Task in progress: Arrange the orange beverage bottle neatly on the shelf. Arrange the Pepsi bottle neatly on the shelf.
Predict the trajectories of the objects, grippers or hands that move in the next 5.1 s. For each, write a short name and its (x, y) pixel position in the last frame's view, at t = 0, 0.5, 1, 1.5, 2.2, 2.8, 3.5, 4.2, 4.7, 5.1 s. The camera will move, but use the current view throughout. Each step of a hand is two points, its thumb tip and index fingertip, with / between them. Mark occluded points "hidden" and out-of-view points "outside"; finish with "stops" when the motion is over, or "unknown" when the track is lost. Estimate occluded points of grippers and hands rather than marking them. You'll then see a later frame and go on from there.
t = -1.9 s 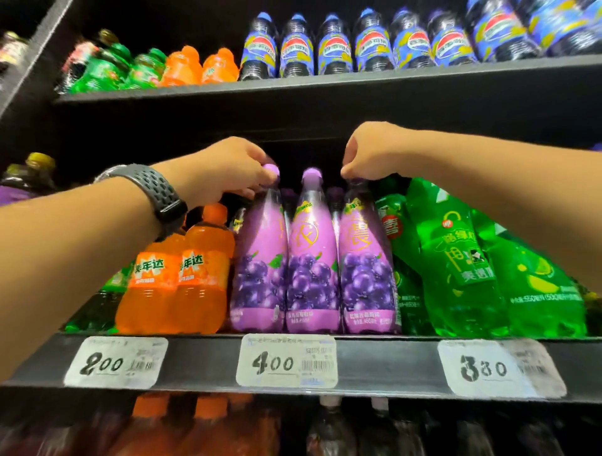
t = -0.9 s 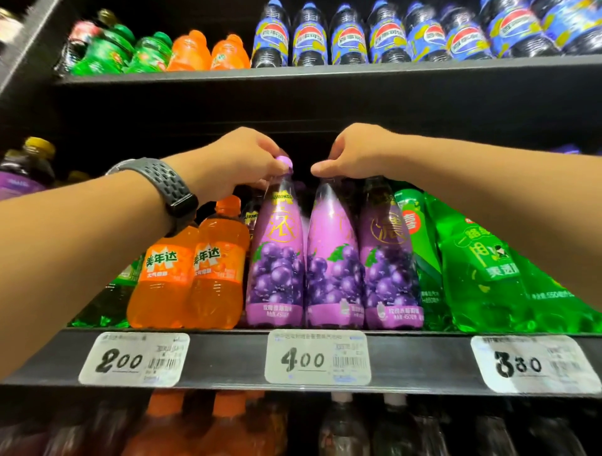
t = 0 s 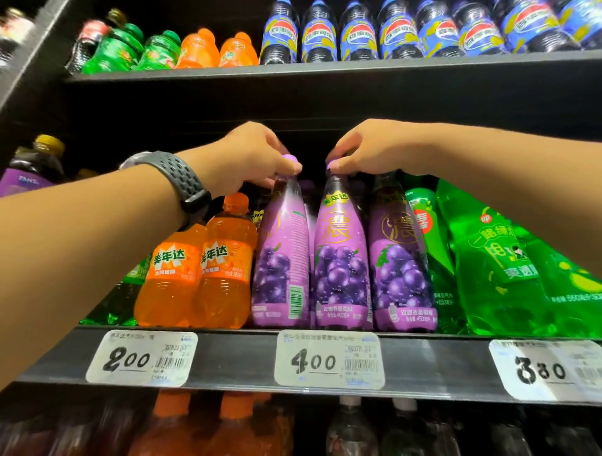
purple grape soda bottle: (282, 252) (285, 250) (286, 250) (286, 247) (272, 259) (272, 259) hidden hidden hidden hidden
left hand: (301, 168)/(293, 164) (293, 170)/(291, 168) (281, 176)/(278, 165) (253, 182)/(262, 178) (201, 208)/(202, 186) (155, 397)/(164, 359) unknown
right hand: (328, 167)/(325, 168) (326, 162)/(326, 161) (284, 159)/(285, 153) (273, 161)/(292, 159) (202, 208)/(220, 176) outside unknown

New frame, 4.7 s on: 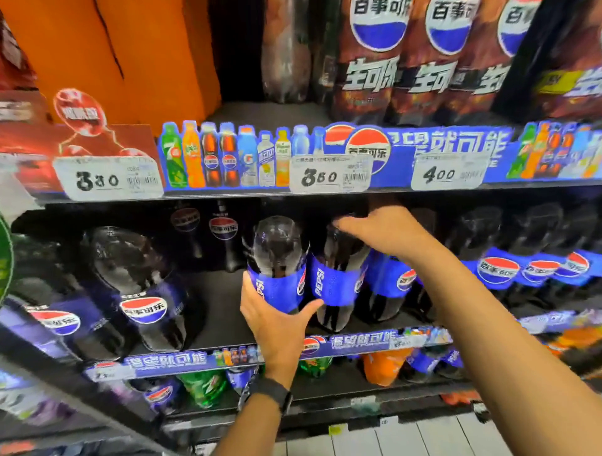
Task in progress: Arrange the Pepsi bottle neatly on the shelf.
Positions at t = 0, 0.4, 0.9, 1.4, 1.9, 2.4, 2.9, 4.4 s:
blue-label Pepsi bottle: (390, 275) (390, 275) (390, 275) (390, 275) (390, 275) (396, 263) (387, 263) (401, 261)
blue-label Pepsi bottle: (456, 259) (456, 259) (456, 259) (456, 259) (456, 259) (467, 266) (465, 263) (480, 261)
left hand: (323, 300)/(247, 270) (303, 306)/(262, 273) (301, 317)/(257, 275) (288, 321)/(263, 281) (322, 310)/(270, 286) (423, 297)/(373, 272) (417, 285)/(367, 266) (423, 304)/(405, 281)
right hand: (333, 220)/(337, 200) (330, 216)/(336, 192) (333, 215)/(338, 201) (320, 210)/(340, 178) (441, 226)/(435, 212) (487, 207)/(483, 193) (479, 211)/(474, 221) (506, 210)/(502, 196)

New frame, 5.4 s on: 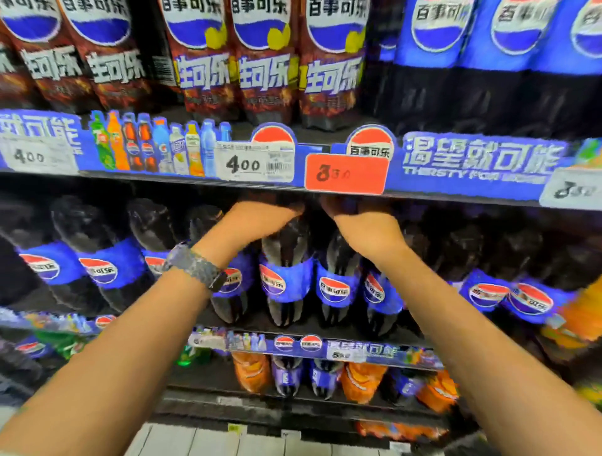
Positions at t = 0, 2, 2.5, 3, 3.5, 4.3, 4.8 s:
blue-label Pepsi bottle: (286, 273) (319, 269) stops
blue-label Pepsi bottle: (383, 291) hidden hidden (396, 288) (398, 289) (403, 292) (403, 292)
blue-label Pepsi bottle: (450, 273) (450, 273) (450, 273) (439, 282) (444, 283) stops

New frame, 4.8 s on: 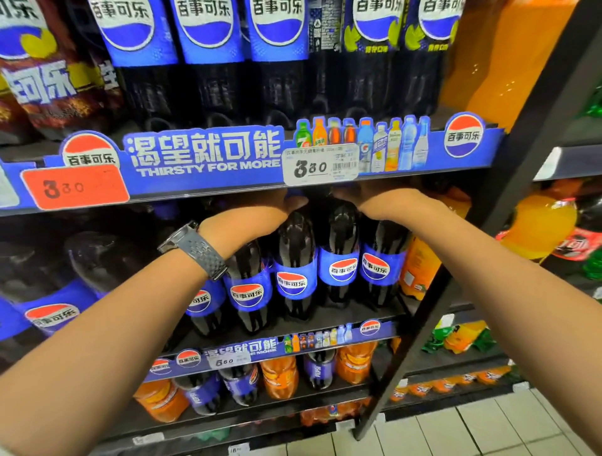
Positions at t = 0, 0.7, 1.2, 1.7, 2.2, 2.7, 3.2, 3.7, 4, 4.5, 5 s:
large orange Mirinda bottle: (356, 363) (356, 363) (356, 363) (356, 363) (356, 363) (356, 363) (356, 363) (356, 363) (356, 363) (356, 363) (360, 342)
large Pepsi bottle: (319, 369) (319, 369) (319, 369) (319, 369) (319, 369) (319, 369) (319, 369) (319, 369) (319, 369) (319, 369) (321, 356)
left hand: (304, 195)/(296, 181) (305, 192)/(290, 164) (350, 186)/(338, 154) (362, 189)/(352, 172) (368, 194)/(354, 165) (310, 193)/(300, 188) (308, 199)/(291, 182) (304, 334)/(298, 312) (313, 422)/(313, 416) outside/(320, 454) (336, 382)/(305, 361)
right hand: (333, 188)/(341, 160) (348, 198)/(340, 180) (390, 194)/(402, 198) (390, 195)/(391, 173) (393, 198)/(396, 178) (340, 201)/(344, 169) (341, 199)/(344, 170) (375, 292)/(370, 281) (368, 391)/(364, 391) outside/(363, 441) (343, 371)/(370, 348)

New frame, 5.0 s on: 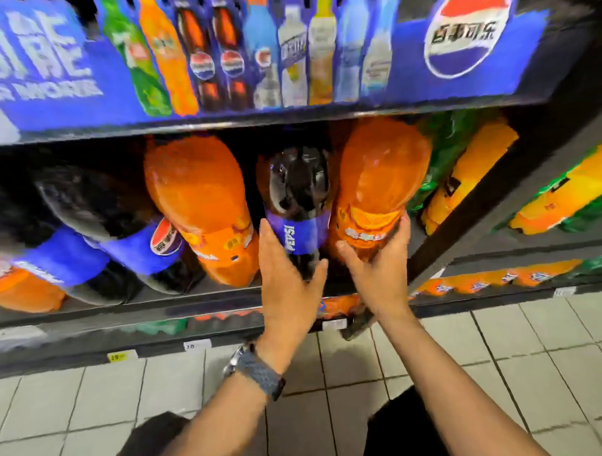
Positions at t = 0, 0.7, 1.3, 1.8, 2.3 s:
large orange Mirinda bottle: (376, 193) (377, 186) (374, 181) (375, 187) (375, 187)
left hand: (324, 260)/(265, 221) (321, 254)/(260, 212) (312, 252)/(265, 221) unknown

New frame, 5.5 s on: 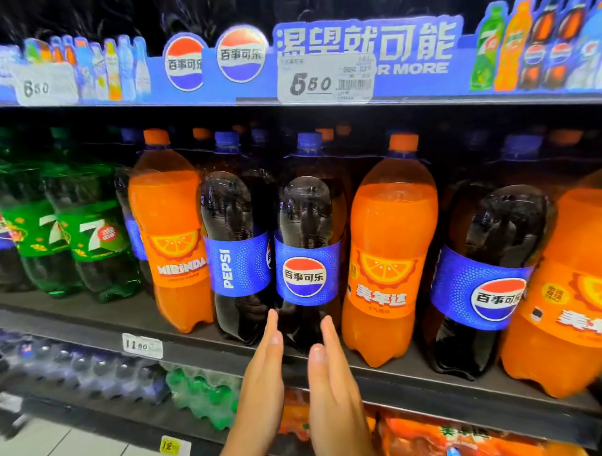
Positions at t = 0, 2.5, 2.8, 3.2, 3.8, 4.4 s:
large orange Mirinda bottle: (172, 237) (172, 237) (173, 227) (187, 222) (183, 222) (182, 226)
left hand: (281, 329)/(287, 310) (213, 301)/(221, 279) (132, 304)/(138, 283) (137, 298)/(152, 273) (130, 291)/(151, 273) (136, 294)/(145, 281)
right hand: (314, 343)/(324, 312) (222, 314)/(250, 275) (150, 305)/(180, 273) (133, 325)/(162, 288) (131, 311)/(167, 287) (151, 303)/(181, 280)

